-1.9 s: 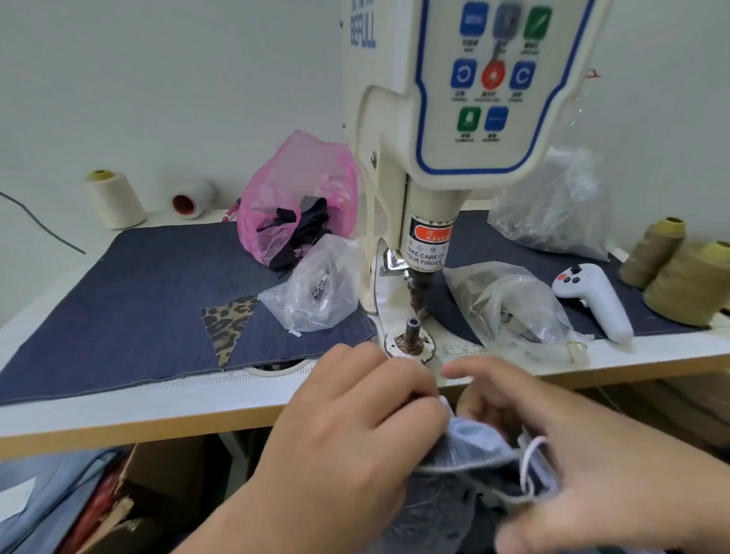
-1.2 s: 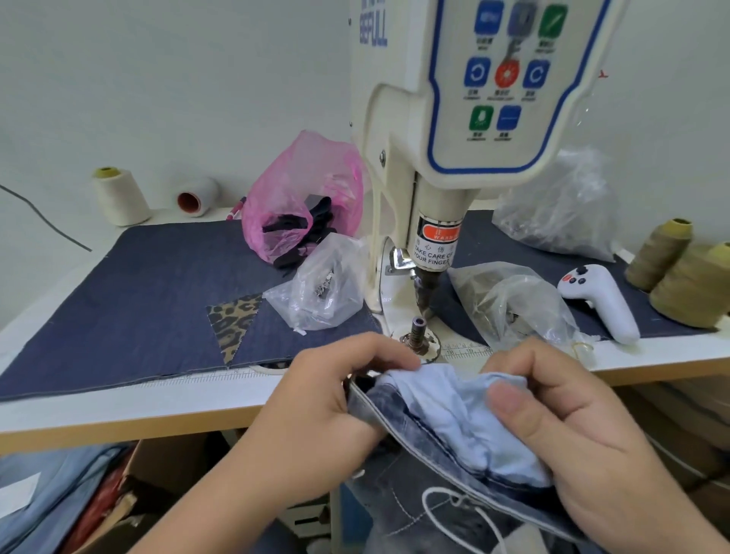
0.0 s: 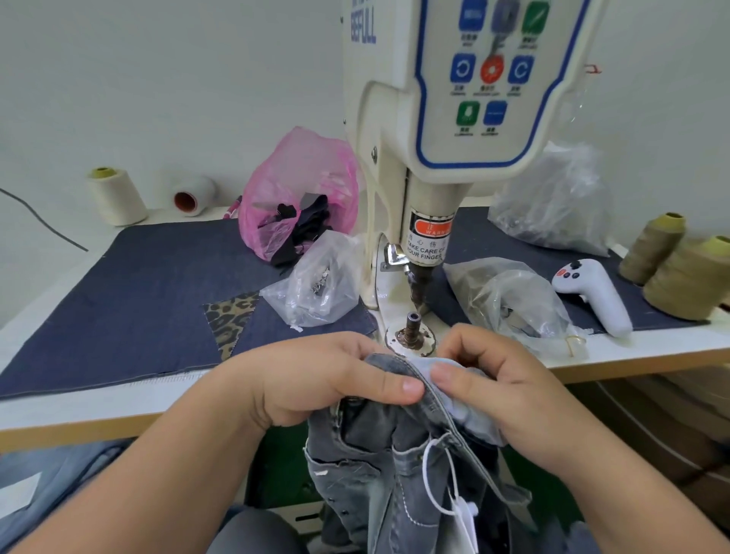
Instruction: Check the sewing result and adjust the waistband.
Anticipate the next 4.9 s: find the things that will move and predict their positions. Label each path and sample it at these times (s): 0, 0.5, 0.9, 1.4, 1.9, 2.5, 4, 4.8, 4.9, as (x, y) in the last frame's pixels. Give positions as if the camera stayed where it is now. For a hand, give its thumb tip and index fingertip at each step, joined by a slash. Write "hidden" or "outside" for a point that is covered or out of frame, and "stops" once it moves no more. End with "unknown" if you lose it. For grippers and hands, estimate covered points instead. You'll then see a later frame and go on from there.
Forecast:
gray-blue denim shorts: (399, 463) (364, 451) (404, 438) (407, 443) (435, 436) (439, 432) (411, 411) (407, 404) (405, 404)
left hand: (413, 392)/(432, 403) (422, 345)/(432, 367) (397, 377)/(424, 344) (405, 366)/(409, 361) (400, 348)/(411, 343) (405, 397)/(390, 398) (400, 298)/(403, 314) (398, 281)/(396, 287) (394, 276)/(394, 282)
right hand: (426, 372)/(445, 390) (445, 374)/(434, 367) (462, 346)/(456, 345) (472, 357)/(465, 354) (474, 336)/(476, 333) (498, 362)/(470, 325) (450, 327)/(448, 297) (457, 303)/(474, 264) (456, 315)/(460, 295)

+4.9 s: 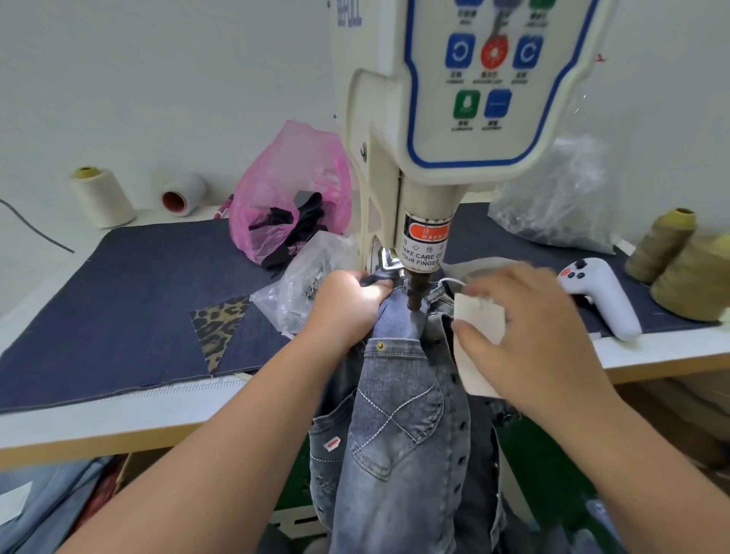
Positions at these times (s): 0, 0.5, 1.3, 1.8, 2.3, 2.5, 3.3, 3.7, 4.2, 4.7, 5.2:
gray-blue denim shorts: (401, 417) (411, 420) (405, 426) (406, 429) (399, 430) (399, 430) (397, 429) (394, 430) (399, 429) stops
left hand: (389, 279)/(390, 285) (385, 286)/(370, 278) (381, 310)/(362, 344) (390, 315)/(365, 348) (388, 320)/(369, 351) (387, 320)/(367, 352) (380, 320)/(373, 345) (378, 320)/(375, 342) (375, 315)/(373, 343) (368, 317)/(358, 336) (367, 322)/(361, 338)
right hand: (454, 322)/(459, 300) (439, 318)/(458, 345) (431, 292)/(441, 312) (427, 304)/(435, 300) (427, 311)/(430, 310) (427, 312)/(430, 311) (426, 312)/(424, 311) (425, 312)/(422, 311) (424, 311)/(422, 309) (424, 312)/(420, 318) (425, 312)/(420, 320)

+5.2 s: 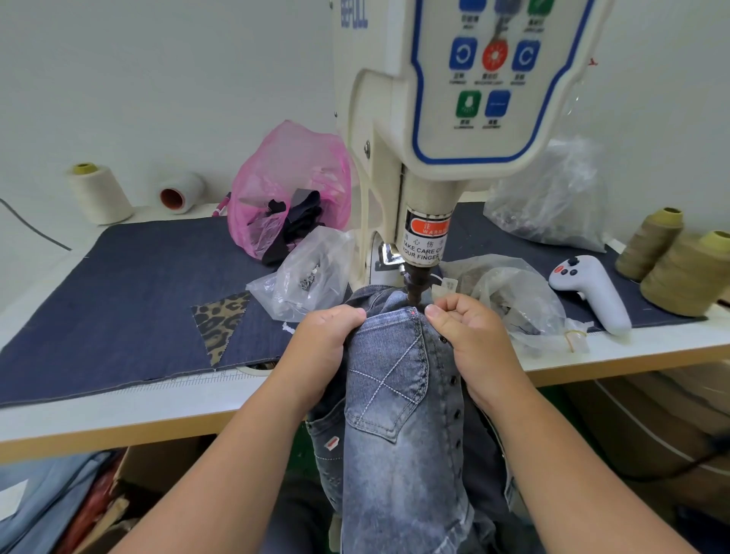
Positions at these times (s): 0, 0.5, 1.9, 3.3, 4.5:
gray-blue denim shorts: (401, 423) (401, 421) (433, 448) (360, 455) (369, 489)
left hand: (368, 316)/(363, 333) (367, 316)/(359, 340) (371, 346)/(371, 358) (363, 365)/(366, 350) (385, 418)/(381, 402)
right hand: (424, 307)/(420, 315) (426, 308)/(423, 314) (522, 396)/(502, 368) (431, 474)/(430, 456) (404, 475)/(425, 473)

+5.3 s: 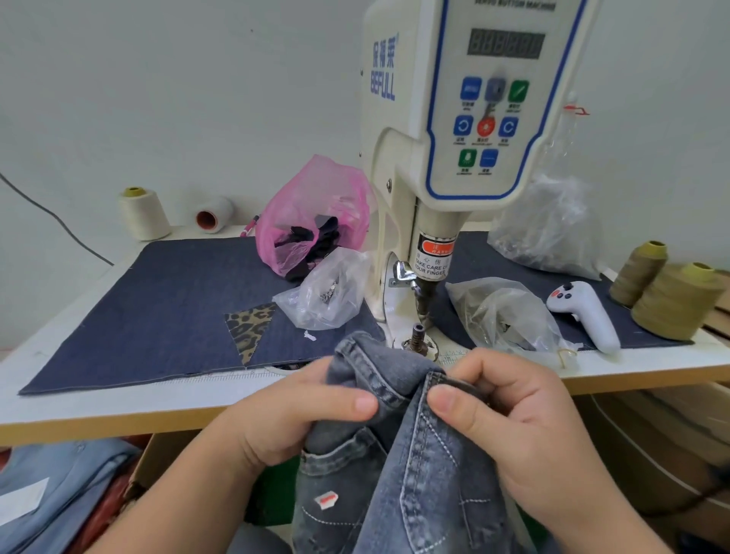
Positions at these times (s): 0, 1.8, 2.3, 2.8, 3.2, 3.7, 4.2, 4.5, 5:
gray-blue denim shorts: (399, 463) (217, 326) (252, 348) (266, 309) stops
left hand: (394, 413)/(421, 382) (181, 214)/(171, 208) (266, 288)/(257, 245) (324, 289)/(334, 283) (320, 297)/(329, 298) (320, 302)/(325, 295) (319, 299)/(327, 298) (318, 300)/(328, 299) (323, 296)/(330, 294)
right hand: (434, 409)/(435, 410) (445, 360)/(439, 352) (530, 334)/(515, 337) (501, 323)/(503, 341) (507, 325)/(501, 339) stops

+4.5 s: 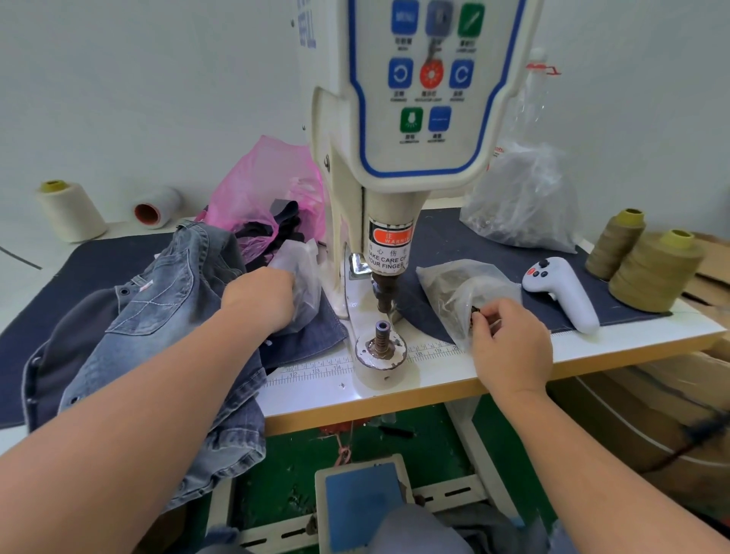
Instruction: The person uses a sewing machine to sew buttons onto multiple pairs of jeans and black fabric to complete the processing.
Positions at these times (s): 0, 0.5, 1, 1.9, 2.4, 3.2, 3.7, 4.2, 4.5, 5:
left hand: (273, 298)/(286, 295) (278, 294)/(288, 290) (284, 280)/(292, 281) (293, 259)/(290, 263) (291, 278)/(294, 272) (372, 321)/(358, 290) (374, 318)/(359, 290) (381, 317)/(371, 295) stops

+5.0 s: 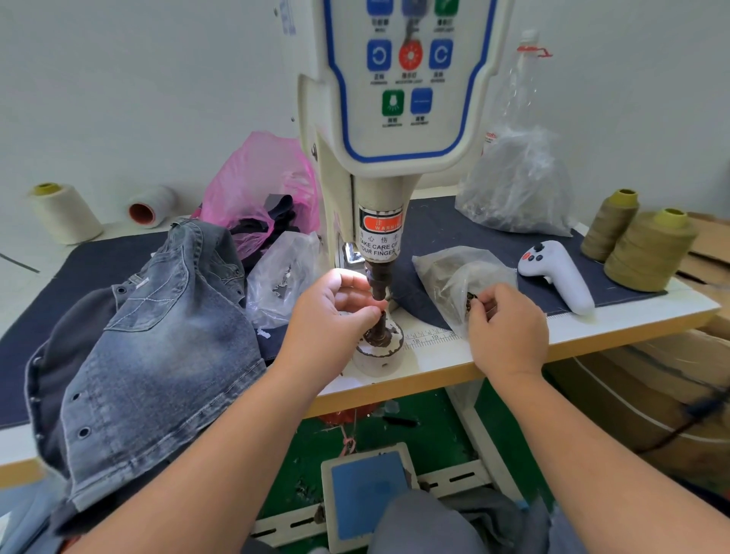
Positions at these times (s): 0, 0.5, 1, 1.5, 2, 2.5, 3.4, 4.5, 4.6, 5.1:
gray-blue denim shorts: (148, 352) (148, 352) (148, 352) (148, 352) (148, 352) (148, 352) (148, 352) (148, 352) (148, 352) (179, 371)
small metal rivet cap: hidden hidden (452, 284) (374, 320) (366, 332) (372, 297) (376, 300) (376, 299) hidden hidden
left hand: (376, 307)/(371, 287) (374, 310)/(374, 285) (337, 304)/(342, 293) (372, 306)/(379, 330) (369, 331)/(369, 340) (371, 300)/(362, 308) (374, 305)/(369, 308) (371, 308)/(375, 305) (342, 297)/(356, 292) (199, 273)/(171, 266)
right hand: (478, 301)/(477, 309) (477, 298)/(477, 308) (454, 280)/(455, 283) (366, 322)/(390, 284) (357, 336)/(392, 321) (381, 343)/(399, 334) (384, 358)/(399, 358) (361, 373)/(373, 377) (364, 373)/(374, 377) (350, 381)/(360, 387)

